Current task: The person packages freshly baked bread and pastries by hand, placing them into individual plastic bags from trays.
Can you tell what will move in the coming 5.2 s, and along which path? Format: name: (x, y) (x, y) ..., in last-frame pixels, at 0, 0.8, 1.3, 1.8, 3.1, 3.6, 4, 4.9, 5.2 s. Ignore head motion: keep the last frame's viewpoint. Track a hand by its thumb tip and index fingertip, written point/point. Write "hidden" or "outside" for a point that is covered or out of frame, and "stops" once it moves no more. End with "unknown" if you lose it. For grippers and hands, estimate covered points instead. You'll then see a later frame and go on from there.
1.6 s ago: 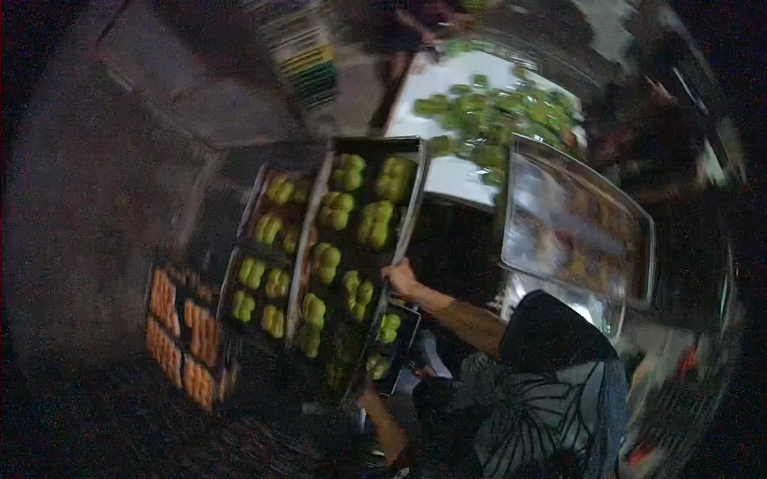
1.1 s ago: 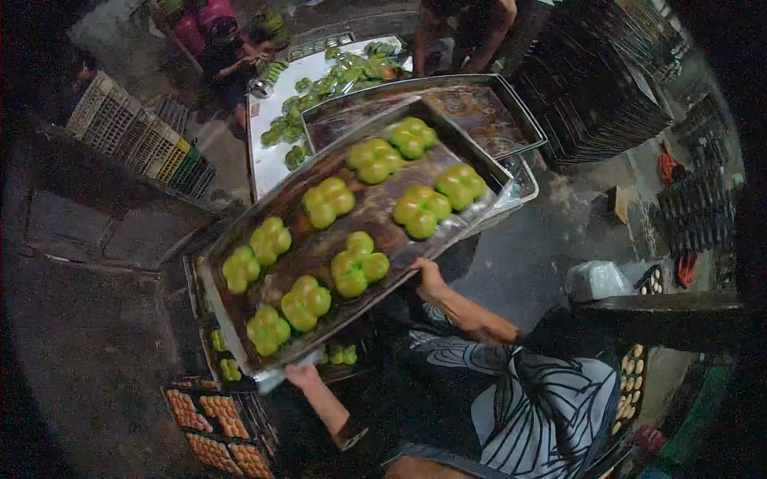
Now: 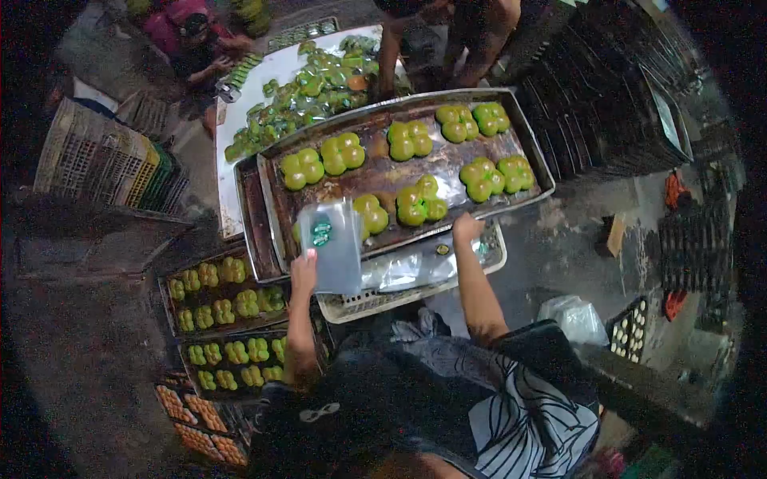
stack of clear plastic bags: (331, 245) (408, 215) (445, 217) (418, 192) stops
green four-lobed bun: (369, 216) (364, 218) (364, 218) (364, 218) (356, 220) (339, 214) (347, 183) hidden hidden
green five-lobed bun: (421, 201) hidden hidden (340, 179) (331, 172) stops
clear plastic bag with green logo: hidden hidden hidden hidden (279, 265) (304, 213) (324, 181) hidden hidden
left hand: (319, 249)/(319, 252) (399, 218)/(399, 224) (431, 213)/(419, 212) (379, 198)/(350, 201) (274, 266)/(271, 258) (299, 213)/(299, 199) (331, 192)/(325, 179) (406, 236)/(400, 238) (421, 230)/(417, 220)
right hand: (468, 213)/(478, 219) (458, 197)/(430, 205) (469, 215)/(467, 210) (432, 187)/(433, 179) (368, 230)/(348, 211) (358, 239)/(344, 210) (363, 207)/(374, 144) (366, 196)/(363, 187) (418, 205)/(409, 209)

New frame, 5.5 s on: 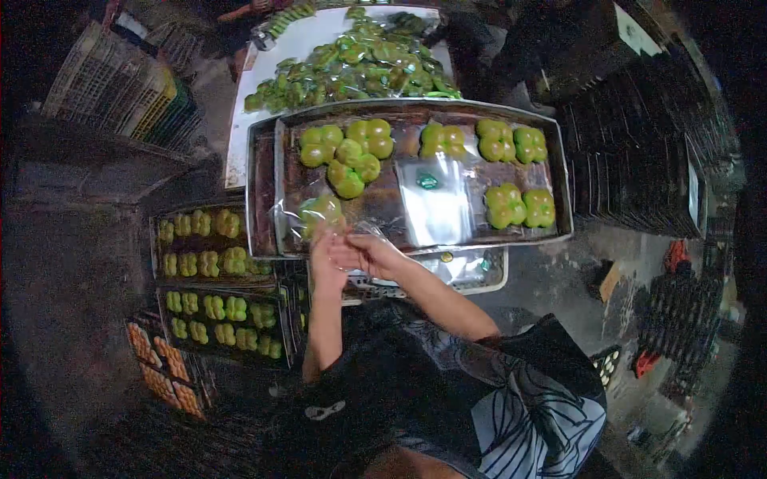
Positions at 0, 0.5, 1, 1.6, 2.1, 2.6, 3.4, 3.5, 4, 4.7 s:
green five-lobed bun: (352, 168) (297, 212) (376, 211) (361, 54) hidden hidden hidden hidden hidden hidden
green four-lobed bun: (442, 141) (442, 141) (442, 141) (442, 141) (442, 141) (442, 141) (364, 190) (352, 172) (368, 44) hidden
clear plastic bag with green logo: (316, 224) (223, 252) (345, 195) (355, 56) hidden hidden hidden hidden hidden hidden
clear plastic bag with green logo: hidden hidden hidden (431, 210) (435, 204) (328, 193) (345, 180) (357, 171) (382, 47) hidden
left hand: (327, 230)/(335, 215) (231, 254)/(226, 243) (341, 210)/(355, 186) (438, 252)/(439, 240) (428, 239)/(424, 240) (323, 190)/(329, 180) (346, 193)/(344, 170) (372, 193)/(385, 179) (413, 257)/(408, 248) (440, 217)/(434, 206)
right hand: (358, 218)/(345, 218) (313, 217)/(307, 182) (372, 238)/(416, 175) (351, 106)/(363, 93) (436, 243)/(437, 235) (382, 177)/(385, 160) (383, 223)/(382, 198) (381, 203)/(383, 171) (375, 165)/(381, 135) (489, 234)/(491, 212)

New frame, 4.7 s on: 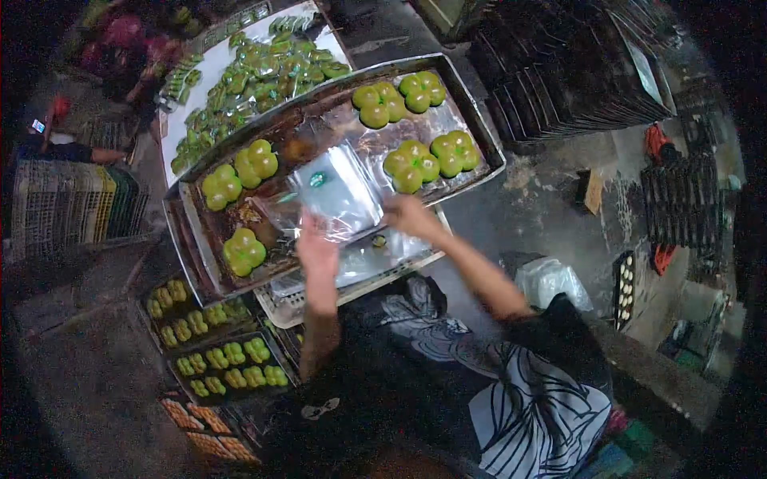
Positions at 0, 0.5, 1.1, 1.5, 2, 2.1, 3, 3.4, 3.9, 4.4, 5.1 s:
green four-lobed bun: (411, 165) (407, 163) (282, 223) (263, 232) (168, 92) (162, 90) hidden hidden hidden hidden hidden
green four-lobed bun: (378, 104) (378, 104) (378, 104) (378, 104) (378, 104) (378, 104) (351, 99) (241, 210) (232, 111) hidden hidden
green four-lobed bun: (454, 153) (454, 153) (454, 153) (454, 153) (454, 153) (454, 153) (454, 153) (454, 153) (454, 153) (454, 153) (401, 143)
clear plastic bag with green logo: (308, 216) (253, 239) (243, 218) (265, 227) (167, 104) (160, 93) hidden hidden hidden hidden hidden
clear plastic bag with green logo: hidden hidden hidden hidden (302, 225) (287, 235) (224, 233) (207, 219) (213, 119) hidden hidden
clear plastic bag with green logo: hidden hidden hidden hidden hidden hidden hidden hidden (321, 219) (318, 205) (256, 229)
left hand: (312, 218)/(312, 206) (240, 246)/(243, 231) (233, 235)/(219, 212) (235, 242)/(250, 220) (335, 249)/(332, 243) (310, 255)/(310, 249) (210, 241)/(215, 235) (224, 225)/(222, 196) (343, 244)/(334, 227) (344, 233)/(340, 228) (245, 235)/(252, 219)
right hand: (387, 208)/(382, 183) (409, 189)/(402, 152) (297, 260)/(289, 196) (270, 252)/(275, 195) (214, 222)/(204, 195) (318, 285)/(330, 276) (334, 109)/(349, 97) (247, 243)/(235, 207) (183, 160)/(185, 140) (348, 238)/(340, 227) (392, 151)/(404, 126)

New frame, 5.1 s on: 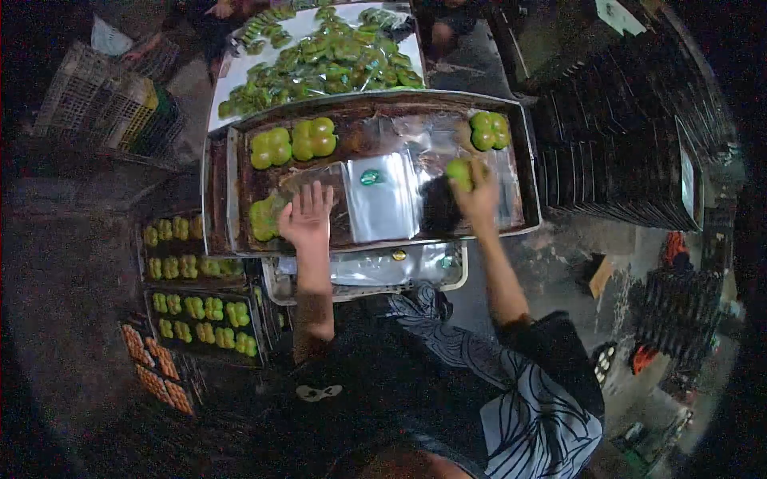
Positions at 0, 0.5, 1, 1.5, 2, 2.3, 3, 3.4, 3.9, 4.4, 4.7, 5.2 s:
green four-lobed bun: (463, 175) (299, 213) (229, 37) hidden hidden hidden hidden hidden hidden hidden hidden hidden
green four-lobed bun: (489, 131) (489, 131) (489, 131) (489, 131) (489, 120) (330, 168) (296, 44) hidden hidden hidden hidden hidden
green four-lobed bun: (267, 218) (267, 218) (267, 218) (267, 218) (267, 218) (267, 218) (267, 218) (267, 218) (267, 218) (267, 218) (261, 219) (231, 226)
clear plastic bag with green logo: (300, 201) (274, 206) (229, 37) hidden hidden hidden hidden hidden hidden hidden hidden hidden
clear plastic bag with green logo: hidden hidden (350, 217) (378, 191) (293, 173) (305, 158) (293, 46) hidden hidden hidden hidden hidden
clear plastic bag with green logo: hidden hidden hidden hidden hidden hidden (349, 215) (309, 201) (313, 224) (282, 197) (209, 262) (192, 217)
left hand: (288, 204)/(298, 190) (279, 210)/(303, 191) (360, 245)/(359, 225) (393, 232)/(393, 219) (290, 178)/(295, 165) (288, 177)/(293, 156) (364, 248)/(364, 239) (344, 245)/(341, 237) (316, 248)/(322, 240) (299, 250)/(296, 240) (203, 261)/(207, 254) (189, 224)/(202, 202)
right hand: (454, 179)/(472, 161) (298, 240)/(339, 177) (275, 197)/(284, 164) (404, 191)/(390, 189) (474, 121)/(496, 111) (337, 195)/(338, 168) (261, 119)/(268, 101) (347, 280)/(361, 284) (338, 286)/(348, 283) (316, 193)/(304, 188) (259, 238)/(250, 209) (211, 246)/(206, 226)

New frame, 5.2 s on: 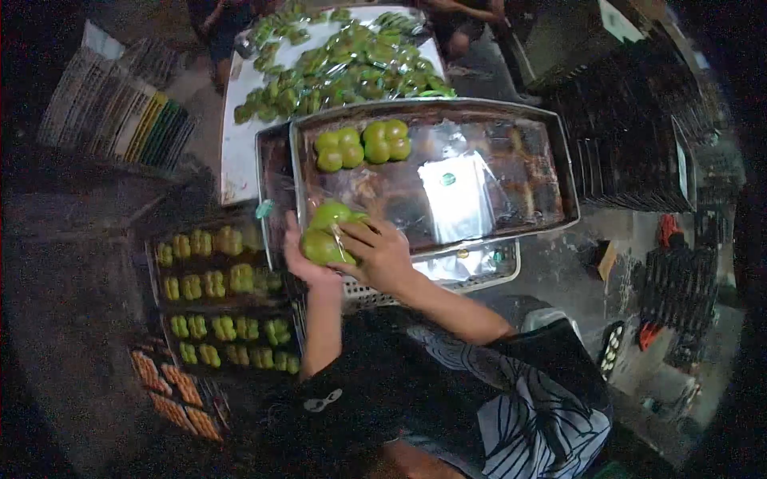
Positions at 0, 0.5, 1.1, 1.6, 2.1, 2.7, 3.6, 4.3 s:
green four-lobed bun: (332, 234) (406, 113) hidden hidden hidden hidden hidden hidden
green four-lobed bun: (386, 140) (386, 140) (386, 140) (383, 140) (371, 210) (356, 48) hidden hidden
green four-lobed bun: (339, 148) (339, 148) (339, 148) (339, 148) (339, 148) (339, 148) (339, 148) (291, 217)
clear plastic bag with green logo: (300, 224) (407, 113) hidden hidden hidden hidden hidden hidden
clear plastic bag with green logo: hidden (456, 210) (426, 221) (295, 230) (344, 188) (368, 44) hidden hidden
clear plastic bag with green logo: hidden hidden hidden hidden hidden (456, 208) (378, 201) (232, 268)
left hand: (293, 233)/(301, 207) (474, 233)/(462, 205) (444, 243)/(440, 239) (295, 228)/(287, 222) (345, 198)/(348, 175) (458, 238)/(463, 219) (403, 237)/(401, 231) (234, 272)/(230, 253)
right hand: (337, 258)/(332, 234) (362, 103)/(370, 100) (447, 248)/(442, 242) (384, 171)/(377, 138) (386, 224)/(387, 190) (355, 96)/(363, 64) (402, 184)/(390, 186) (300, 237)/(292, 208)

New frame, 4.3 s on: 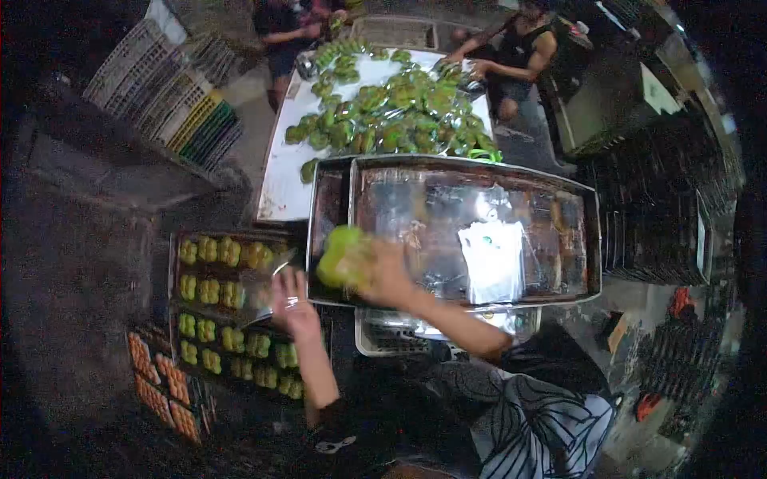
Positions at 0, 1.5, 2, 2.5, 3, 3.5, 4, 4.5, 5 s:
stack of clear plastic bags: (493, 261) (453, 238) (311, 441) (367, 435) (360, 433) (380, 439) (361, 427) (397, 307) (386, 302)
dark metal tray of green buns: (237, 353) (237, 353) (241, 357) (274, 369) (278, 384) (283, 384) (322, 322) (469, 248) (460, 256)
left hand: (273, 296)/(271, 276) (343, 442)/(339, 425) (308, 461)/(304, 457) (365, 449)/(368, 449) (358, 449)/(363, 444) (383, 443)/(382, 440) (365, 449)/(357, 444) (378, 333)/(374, 325) (373, 316)/(367, 311)
right hand: (354, 279)/(353, 251) (457, 266)/(462, 263) (272, 432)/(278, 416) (294, 377)/(299, 364) (280, 386)/(283, 377) (300, 391)/(304, 384) (369, 381)/(369, 377) (515, 313)/(510, 320) (492, 312)/(484, 327)

